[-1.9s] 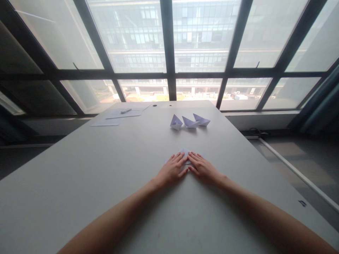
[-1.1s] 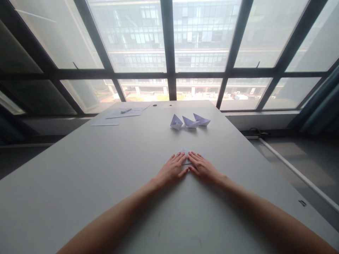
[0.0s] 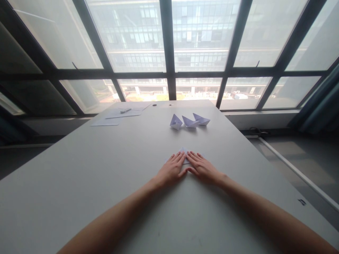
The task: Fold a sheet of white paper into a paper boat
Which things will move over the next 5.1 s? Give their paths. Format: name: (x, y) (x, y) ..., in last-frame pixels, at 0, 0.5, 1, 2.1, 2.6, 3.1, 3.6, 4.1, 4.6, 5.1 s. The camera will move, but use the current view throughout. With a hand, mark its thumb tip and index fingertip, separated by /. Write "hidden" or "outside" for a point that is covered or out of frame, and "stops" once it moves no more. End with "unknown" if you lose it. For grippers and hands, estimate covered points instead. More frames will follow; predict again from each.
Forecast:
white paper sheet with folds: (185, 158) (186, 157) (188, 160) (191, 162) (187, 159) (189, 159) (192, 160) (189, 151) stops
left hand: (188, 169)/(188, 155) (188, 169)/(187, 156) (190, 176)/(194, 159) (189, 176)/(193, 161) (191, 173)/(189, 155) (190, 175)/(191, 159) (189, 173)/(193, 161) (177, 156)/(174, 148) (176, 156)/(176, 156) (176, 156)/(177, 156)
right hand: (187, 169)/(185, 155) (190, 163)/(196, 151) (188, 167)/(188, 153) (192, 159)/(193, 147) (190, 163)/(186, 153) (197, 155)/(197, 150) (197, 165)/(201, 159) (198, 154)/(202, 153) stops

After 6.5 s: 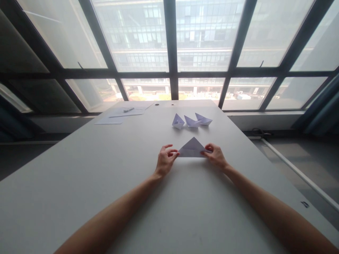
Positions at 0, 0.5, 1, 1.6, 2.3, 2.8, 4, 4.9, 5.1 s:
white paper sheet with folds: (193, 149) (192, 149) (190, 154) (185, 154) stops
left hand: (180, 152)/(178, 152) (179, 153)/(178, 150) (177, 156)/(178, 159) (178, 159)/(180, 158) (181, 160)/(183, 156) (181, 160)/(183, 156) (181, 161)/(182, 158) stops
right hand: (201, 152)/(205, 150) (201, 152)/(204, 151) (204, 149)/(204, 146) (205, 147)/(203, 149) (201, 154)/(200, 149) (201, 154)/(199, 156) (198, 157)/(196, 153) (198, 155)/(193, 148) (198, 156)/(192, 149)

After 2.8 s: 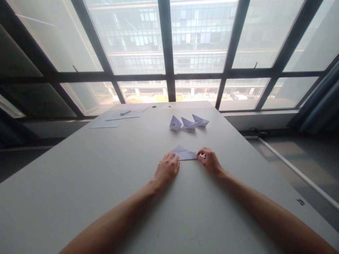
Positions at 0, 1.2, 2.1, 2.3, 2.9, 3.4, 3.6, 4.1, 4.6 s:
right hand: (199, 156)/(197, 157) (196, 158)/(194, 154) (196, 157)/(191, 149) (196, 158)/(190, 150) (198, 156)/(197, 154) (195, 159)/(196, 158) (195, 159)/(196, 158) (195, 157)/(194, 152) (197, 156)/(195, 152)

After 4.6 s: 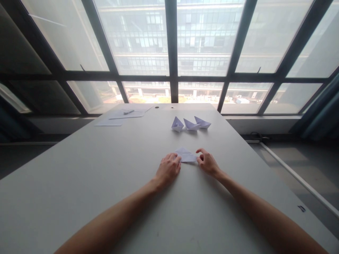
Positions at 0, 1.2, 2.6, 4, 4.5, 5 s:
white paper sheet with folds: (183, 156) (185, 166) (187, 162) (188, 160) (188, 161) (188, 157)
left hand: (180, 163)/(182, 160) (183, 168)/(189, 159) (187, 172)/(191, 162) (188, 176)/(191, 161) (188, 176)/(191, 162) (182, 165)/(185, 162)
right hand: (198, 158)/(196, 154) (191, 167)/(188, 155) (192, 165)/(191, 153) (191, 165)/(193, 150) (192, 165)/(193, 153) (194, 162)/(197, 153)

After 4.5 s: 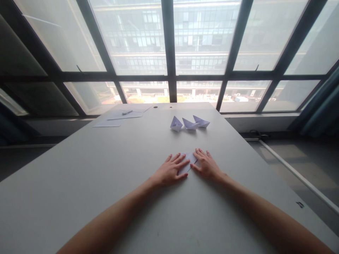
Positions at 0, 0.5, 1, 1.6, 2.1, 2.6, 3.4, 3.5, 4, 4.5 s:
white paper sheet with folds: (188, 160) (187, 157) (186, 156) (188, 155) (185, 159) (186, 166) stops
left hand: (188, 175)/(191, 161) (182, 164)/(185, 161) (182, 164)/(181, 159) (181, 160)/(182, 154) (171, 153)/(175, 150) (183, 163)/(186, 153) (186, 169)/(185, 155) (185, 166)/(185, 152) (189, 174)/(187, 156) (189, 173)/(187, 156)
right hand: (191, 165)/(193, 153) (194, 162)/(196, 152) (195, 161)/(194, 152) (200, 158)/(196, 150) (195, 158)/(188, 156) (189, 175)/(181, 171) (189, 169)/(185, 156) unknown

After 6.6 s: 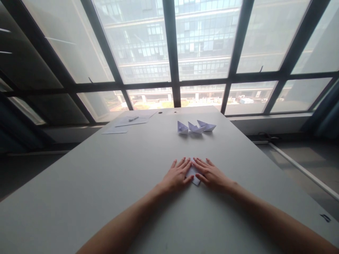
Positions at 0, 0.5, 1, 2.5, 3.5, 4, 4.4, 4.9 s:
left hand: (194, 177)/(193, 161) (194, 177)/(190, 160) (195, 178)/(190, 161) (194, 178)/(192, 162) (193, 178)/(193, 163) (188, 177)/(192, 170) (187, 172)/(192, 169) (186, 166)/(188, 160)
right hand: (196, 176)/(191, 162) (195, 178)/(192, 162) (201, 171)/(196, 158) (197, 177)/(192, 163) (197, 177)/(191, 163) (204, 173)/(196, 167) (203, 174)/(195, 170) (204, 165)/(200, 156)

